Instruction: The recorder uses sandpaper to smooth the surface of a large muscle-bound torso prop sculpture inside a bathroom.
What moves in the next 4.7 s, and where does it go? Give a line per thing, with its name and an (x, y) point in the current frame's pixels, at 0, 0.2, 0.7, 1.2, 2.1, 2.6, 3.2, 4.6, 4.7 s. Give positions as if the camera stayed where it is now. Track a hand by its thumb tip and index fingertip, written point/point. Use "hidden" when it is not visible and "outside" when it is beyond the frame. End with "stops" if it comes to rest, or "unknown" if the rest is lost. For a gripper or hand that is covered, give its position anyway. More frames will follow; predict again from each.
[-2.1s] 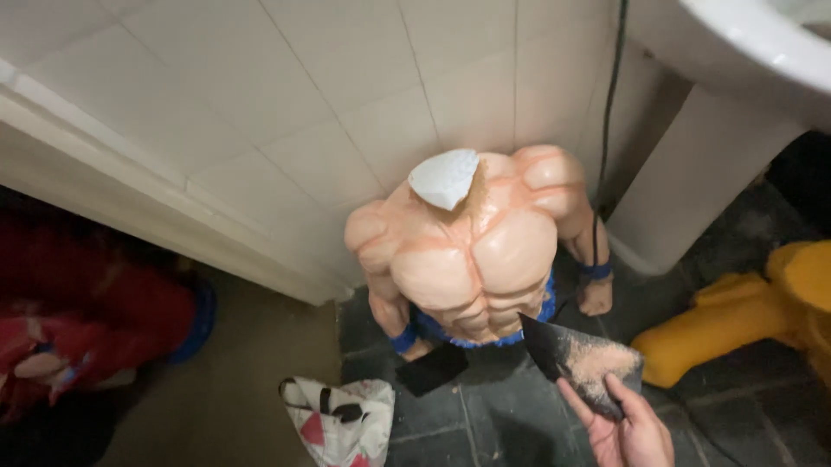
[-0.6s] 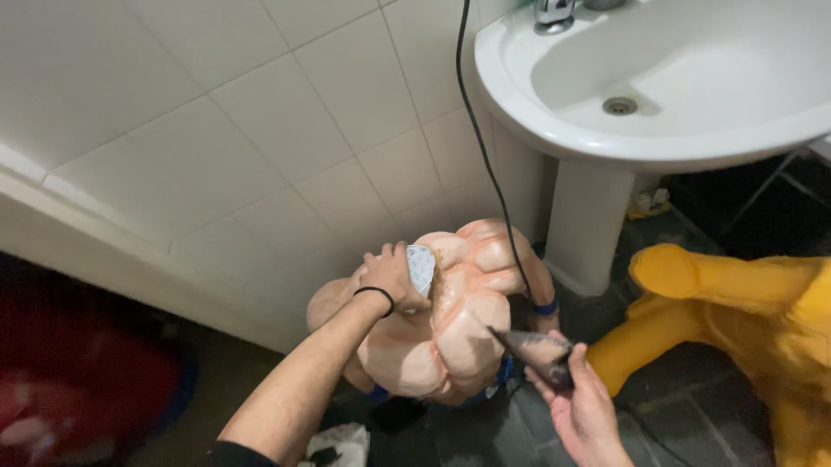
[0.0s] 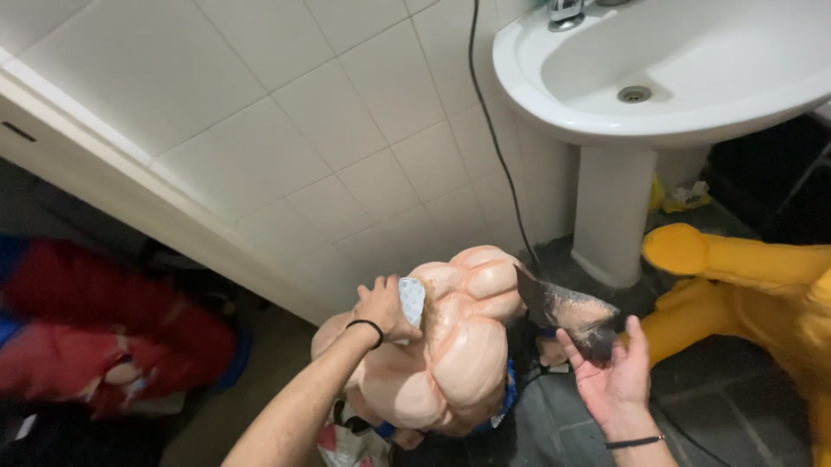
muscular torso sculpture: (428, 340) (421, 363) (413, 368) (398, 359) (394, 360) (391, 359) (392, 361) stops
dark sandpaper sheet: (569, 315) (570, 326) (455, 353) (436, 338) (432, 341) (419, 340) (409, 331) (446, 348) (423, 341)
left hand: (415, 338)/(393, 280) (408, 366)/(385, 302) (416, 366)/(372, 316) (381, 329)/(374, 308) stops
right hand: (636, 317)/(595, 310) (603, 334)/(580, 324) (458, 374)/(448, 350) (399, 372)/(427, 323) (416, 365)/(415, 332) (403, 355)/(415, 322) (407, 346)/(402, 321) (448, 352)/(451, 330) (425, 359)/(430, 342)

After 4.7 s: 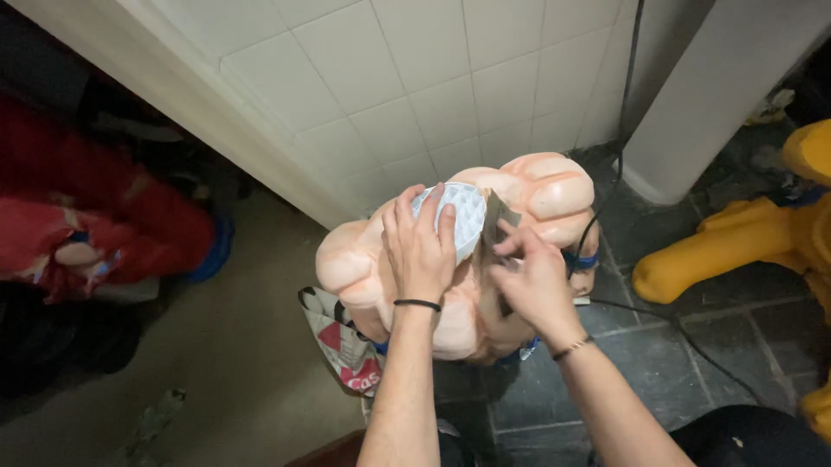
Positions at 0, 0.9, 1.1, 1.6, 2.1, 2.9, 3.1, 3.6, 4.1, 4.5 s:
dark sandpaper sheet: (499, 236) (491, 239) (490, 247) (487, 235) (488, 217) (497, 205) (495, 213) (499, 241) (478, 277) (514, 266)
right hand: (499, 258)/(507, 238) (495, 244)/(481, 212) (490, 236)/(482, 206) (493, 233)/(481, 208) (495, 231)/(492, 211) (494, 226)/(491, 206) (491, 230)/(492, 215) (501, 248)/(490, 213) (490, 261)/(475, 218) (517, 258)/(499, 228)

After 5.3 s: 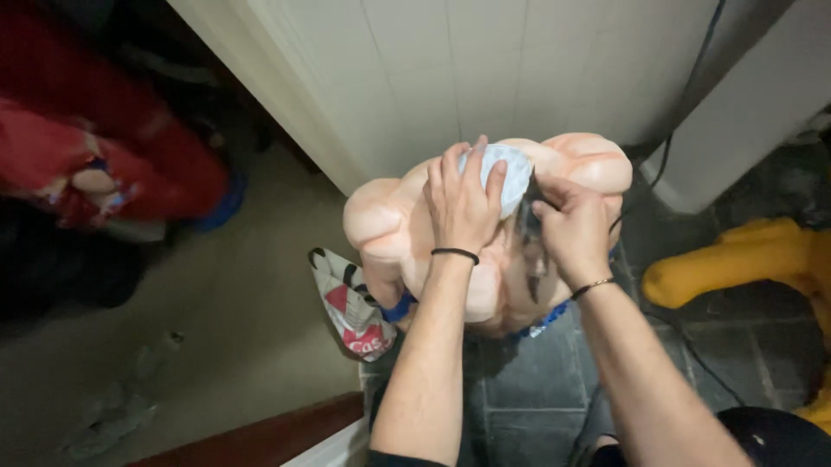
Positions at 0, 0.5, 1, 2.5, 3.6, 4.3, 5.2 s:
dark sandpaper sheet: (530, 231) (532, 218) (534, 236) (514, 233) (523, 220) (503, 238) (512, 221)
right hand: (533, 216)/(525, 192) (538, 209)/(534, 193) (536, 208)/(526, 189) (522, 233)/(535, 198) (517, 235)/(530, 216) (516, 248)/(525, 226) (523, 240)/(529, 218)

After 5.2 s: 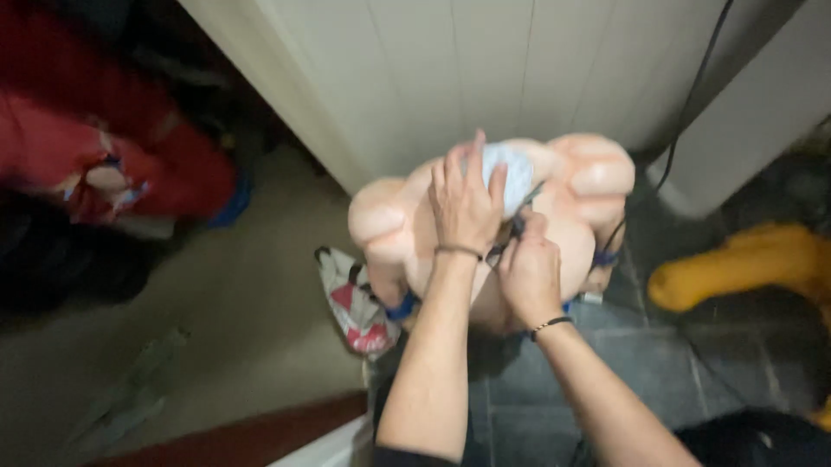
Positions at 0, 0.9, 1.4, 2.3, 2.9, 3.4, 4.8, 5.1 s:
muscular torso sculpture: (496, 233) (530, 261) (555, 283) (536, 277) (535, 281) (546, 287) (574, 267) (564, 269)
dark sandpaper sheet: (517, 223) (634, 286) (593, 253) (583, 294) (586, 285) (657, 321) (712, 336) (696, 326)
left hand: (501, 168)/(478, 136) (540, 252)/(510, 167) (556, 305)/(538, 226) (562, 306)/(534, 216) (568, 323)/(533, 226) (570, 312)/(539, 225) (501, 267)/(569, 209) (481, 272)/(548, 213)
right hand: (527, 241)/(534, 220) (635, 306)/(640, 262) (563, 293)/(581, 236) (554, 296)/(581, 234) (559, 298)/(578, 232) (660, 315)/(666, 274) (655, 349)/(697, 294) (678, 327)/(694, 286)

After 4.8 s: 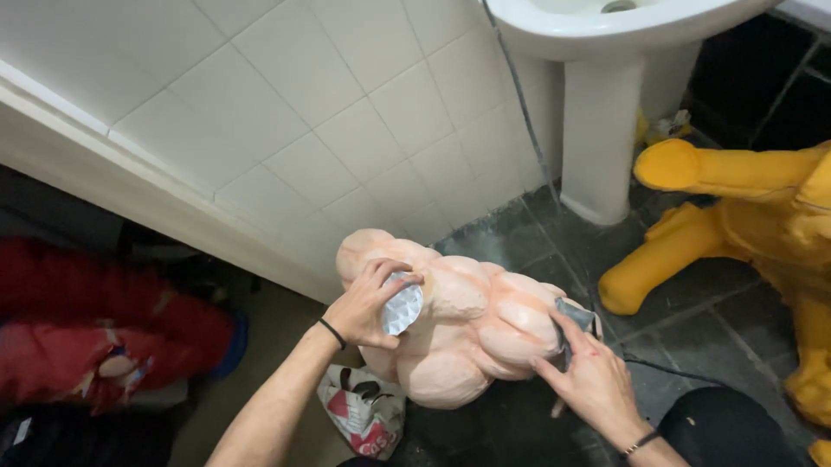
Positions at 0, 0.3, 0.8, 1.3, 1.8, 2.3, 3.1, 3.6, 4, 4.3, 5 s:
muscular torso sculpture: (448, 318) (440, 322) (433, 314) (431, 322) (420, 334) (398, 359) (391, 373) (395, 380) (392, 376) (392, 373) (400, 374)
dark sandpaper sheet: (574, 335) (575, 328) (557, 273) (579, 288) (516, 282) (488, 344) (432, 378) (424, 337) (433, 347) (430, 343) (439, 379)
black power cable: (543, 169) (543, 169) (537, 205) (525, 207) (502, 236) stops
left hand: (395, 338)/(422, 278) (382, 347)/(408, 287) (387, 341)/(402, 281) (389, 364)/(395, 294) (411, 353)/(329, 319) (382, 389)/(320, 333) (397, 398)/(350, 323) (397, 397)/(353, 321) (398, 395)/(346, 321) (396, 393)/(351, 318) (397, 381)/(356, 311)
right hand: (536, 361)/(553, 305) (559, 334)/(566, 295) (559, 275)/(546, 252) (577, 292)/(555, 266) (518, 279)/(499, 256) (475, 377)/(471, 327) (381, 410)/(384, 336) (380, 387)/(384, 322) (382, 388)/(383, 323) (379, 390)/(384, 325) (383, 395)/(407, 328)

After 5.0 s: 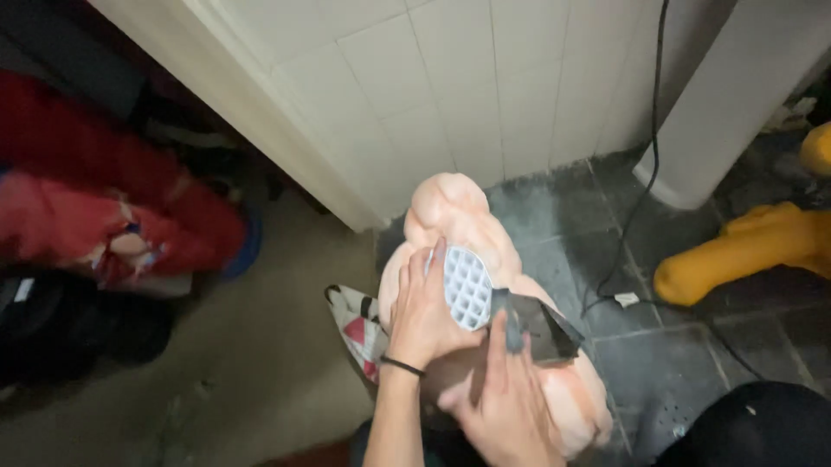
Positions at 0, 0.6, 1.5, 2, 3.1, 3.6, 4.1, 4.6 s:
muscular torso sculpture: (483, 311) (481, 303) (478, 307) (476, 310) (475, 308) (486, 311) (500, 303) (562, 286)
dark sandpaper sheet: (538, 327) (534, 303) (511, 242) (503, 249) (536, 283) (560, 320) (587, 329) (611, 349)
left hand: (474, 317)/(444, 231) (488, 320)/(442, 222) (483, 332)/(431, 231) (483, 331)/(426, 227) (476, 326)/(426, 226) (492, 323)/(437, 235) (520, 289)/(450, 209) (583, 275)/(545, 166)
right hand: (464, 330)/(507, 263) (478, 337)/(511, 269) (471, 291)/(468, 231) (464, 306)/(463, 248) (464, 296)/(505, 237) (548, 323)/(570, 287) (569, 321)/(594, 319) (600, 332)/(608, 336)

